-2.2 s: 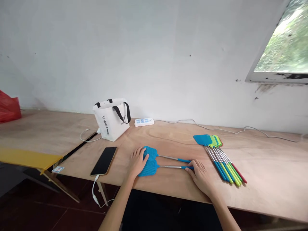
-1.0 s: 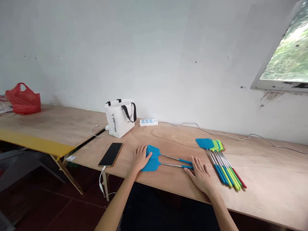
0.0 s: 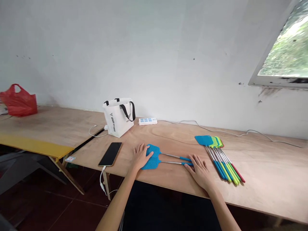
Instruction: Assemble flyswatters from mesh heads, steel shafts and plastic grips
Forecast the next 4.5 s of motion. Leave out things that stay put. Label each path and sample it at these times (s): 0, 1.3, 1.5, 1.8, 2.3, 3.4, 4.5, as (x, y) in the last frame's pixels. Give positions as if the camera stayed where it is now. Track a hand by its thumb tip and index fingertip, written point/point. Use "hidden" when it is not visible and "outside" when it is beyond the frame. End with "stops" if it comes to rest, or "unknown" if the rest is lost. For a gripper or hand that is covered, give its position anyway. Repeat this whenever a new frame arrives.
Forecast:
blue telescopic flyswatter: (169, 155) (169, 155) (169, 156) (170, 157) (172, 151) (152, 149) (167, 154)
left hand: (152, 151)/(149, 146) (152, 151)/(149, 146) (152, 151)/(148, 145) (152, 151)/(149, 147) (154, 144)/(151, 136) (137, 135)/(140, 140) (172, 154)/(179, 162)
right hand: (187, 165)/(189, 155) (186, 164)/(188, 158) (187, 164)/(188, 161) (188, 164)/(189, 165) (190, 161)/(189, 161) (183, 168)/(184, 175) (175, 166)/(172, 171)

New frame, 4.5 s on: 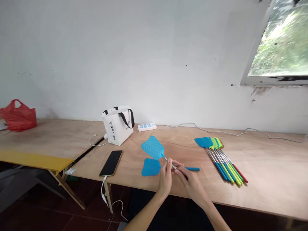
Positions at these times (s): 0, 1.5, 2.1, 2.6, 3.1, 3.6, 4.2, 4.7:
blue telescopic flyswatter: (167, 160) (161, 161) (162, 162) (169, 162) (168, 165) (167, 160) (172, 164) (170, 162)
left hand: (172, 159)/(180, 167) (138, 142)/(143, 149) (160, 154)/(169, 159) (171, 159)/(180, 168) (161, 154)/(167, 165) (140, 142)/(144, 152) (167, 156)/(176, 163) (172, 157)/(182, 165)
right hand: (176, 171)/(174, 176) (195, 182)/(205, 194) (183, 173)/(185, 183) (173, 171)/(173, 180) (181, 178)/(183, 187) (203, 174)/(210, 184) (195, 172)/(198, 181) (179, 169)/(175, 172)

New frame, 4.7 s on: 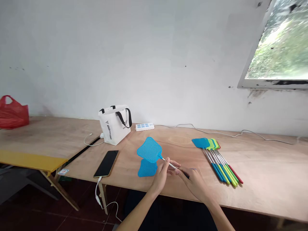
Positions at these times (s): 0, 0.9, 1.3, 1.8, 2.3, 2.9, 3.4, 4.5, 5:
blue telescopic flyswatter: (167, 169) (167, 169) (164, 161) (167, 161) (149, 152) (158, 159) (165, 165) (166, 166) (158, 160)
left hand: (169, 157)/(179, 166) (175, 170)/(176, 177) (181, 181)/(182, 189) (171, 158)/(178, 167) (118, 139)/(123, 146) (141, 149)/(151, 154) (171, 163)/(172, 170) (163, 158)/(170, 167) (129, 140)/(133, 147)
right hand: (176, 169)/(172, 173) (183, 169)/(180, 167) (185, 166)/(181, 165) (176, 170)/(171, 167) (195, 165)/(195, 169) (186, 171)/(186, 177) (172, 173)/(171, 181) (173, 174)/(173, 178) (193, 177)/(199, 186)

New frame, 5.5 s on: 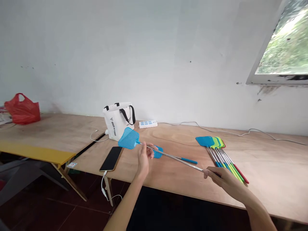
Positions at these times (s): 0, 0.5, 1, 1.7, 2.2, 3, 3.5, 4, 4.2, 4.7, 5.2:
blue telescopic flyswatter: (166, 155) (172, 160) (172, 162) (172, 162) (172, 163) (170, 162) (164, 156) (154, 153) (154, 155) (165, 155) (170, 161)
left hand: (147, 141)/(153, 147) (168, 153)/(177, 157) (175, 159)/(186, 165) (178, 163)/(179, 171) (177, 163)/(180, 171) (170, 157)/(178, 166) (158, 147)/(163, 155) (123, 136)/(126, 146) (118, 136)/(123, 145) (158, 147)/(165, 153) (174, 159)/(180, 161)
right hand: (202, 171)/(205, 182) (184, 167)/(183, 173) (182, 169)/(179, 175) (179, 167)/(179, 174) (179, 166)/(178, 172) (179, 168)/(175, 164) (180, 167)/(179, 170) (196, 166)/(195, 172) (198, 169)/(199, 177) (187, 167)/(186, 171) (176, 166)/(174, 168)

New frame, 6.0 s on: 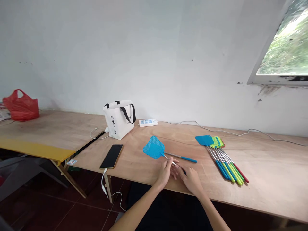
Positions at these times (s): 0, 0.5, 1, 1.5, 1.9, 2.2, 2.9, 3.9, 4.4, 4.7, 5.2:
blue telescopic flyswatter: (170, 160) (169, 159) (169, 157) (169, 158) (168, 158) (166, 157) (167, 159) (168, 160) (166, 169) stops
left hand: (172, 157)/(179, 163) (178, 161)/(178, 163) (179, 162)/(178, 163) (179, 162)/(178, 164) (179, 162)/(178, 165) (179, 161)/(178, 165) (176, 159)/(178, 167) (179, 161)/(180, 167) (181, 164)/(187, 175) (182, 165)/(184, 170) (183, 167)/(184, 172)
right hand: (177, 165)/(175, 171) (180, 162)/(177, 168) (189, 158)/(188, 150) (192, 158)/(193, 147) (193, 158)/(193, 147) (190, 161)/(189, 149) (199, 161)/(193, 151) (198, 158)/(192, 150) (197, 157)/(189, 148) (198, 162)/(189, 153) (197, 159)/(190, 151)

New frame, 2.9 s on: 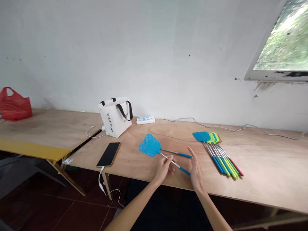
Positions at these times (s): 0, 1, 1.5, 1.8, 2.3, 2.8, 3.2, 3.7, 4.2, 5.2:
blue telescopic flyswatter: (165, 156) (166, 157) (164, 165) (163, 166) (163, 167) (163, 172) stops
left hand: (173, 155)/(176, 163) (176, 157)/(177, 164) (178, 160)/(184, 171) (179, 162)/(182, 166) (180, 163)/(181, 168) (183, 176)/(184, 169) (183, 175)/(184, 173) (183, 176)/(185, 173) (188, 182)/(186, 176) (184, 181)/(185, 177)
right hand: (195, 157)/(190, 147) (195, 154)/(190, 146) (193, 153)/(186, 145) (195, 158)/(187, 149) (194, 155)/(187, 148) (194, 155)/(187, 148) (191, 152)/(185, 147) (190, 153)/(184, 148) (192, 154)/(185, 147) (192, 157)/(182, 158)

